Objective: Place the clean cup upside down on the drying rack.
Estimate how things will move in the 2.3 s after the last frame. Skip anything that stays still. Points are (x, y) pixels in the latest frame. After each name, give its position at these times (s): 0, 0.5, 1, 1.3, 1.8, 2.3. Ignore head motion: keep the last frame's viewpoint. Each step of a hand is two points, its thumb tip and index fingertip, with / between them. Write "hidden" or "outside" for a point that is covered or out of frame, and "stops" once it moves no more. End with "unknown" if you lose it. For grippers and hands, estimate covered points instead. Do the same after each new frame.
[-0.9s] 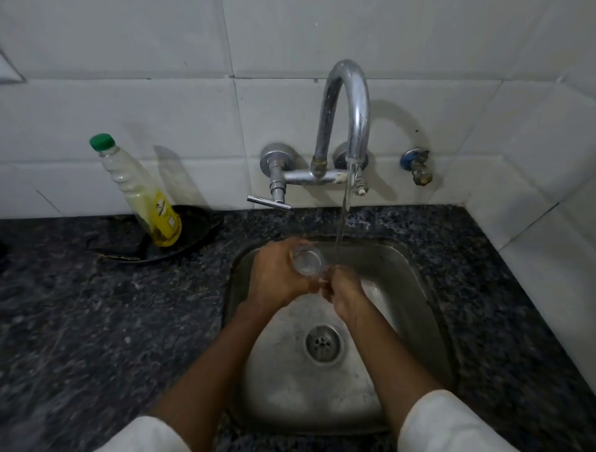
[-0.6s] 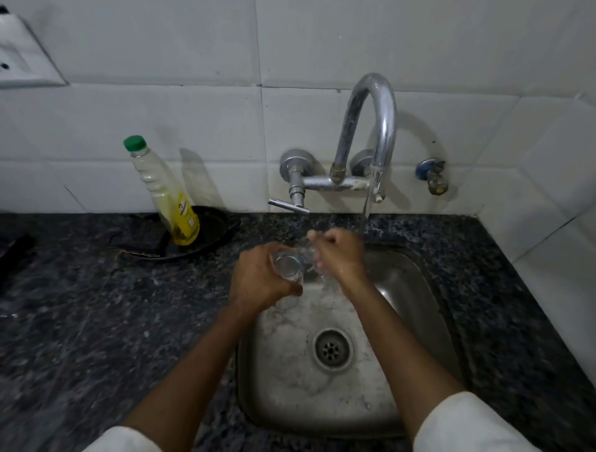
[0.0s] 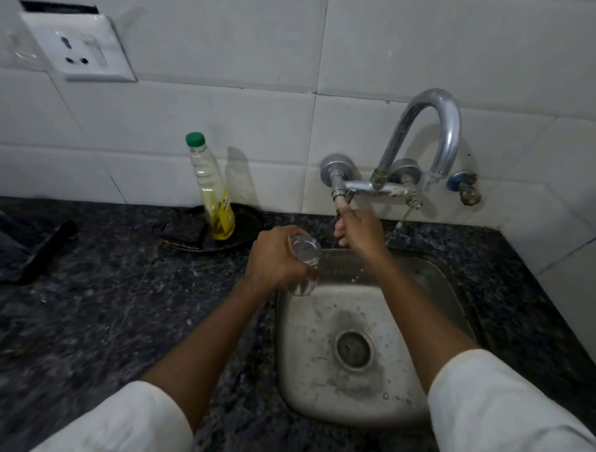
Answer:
clear drinking glass: (303, 264) (309, 287) (115, 262) (13, 209) outside outside
left hand: (319, 273)/(311, 243) (334, 284)/(319, 255) (28, 274)/(39, 275) outside outside outside
right hand: (341, 203)/(334, 229) (290, 304)/(294, 266) (80, 279)/(101, 242) outside/(6, 191) outside outside

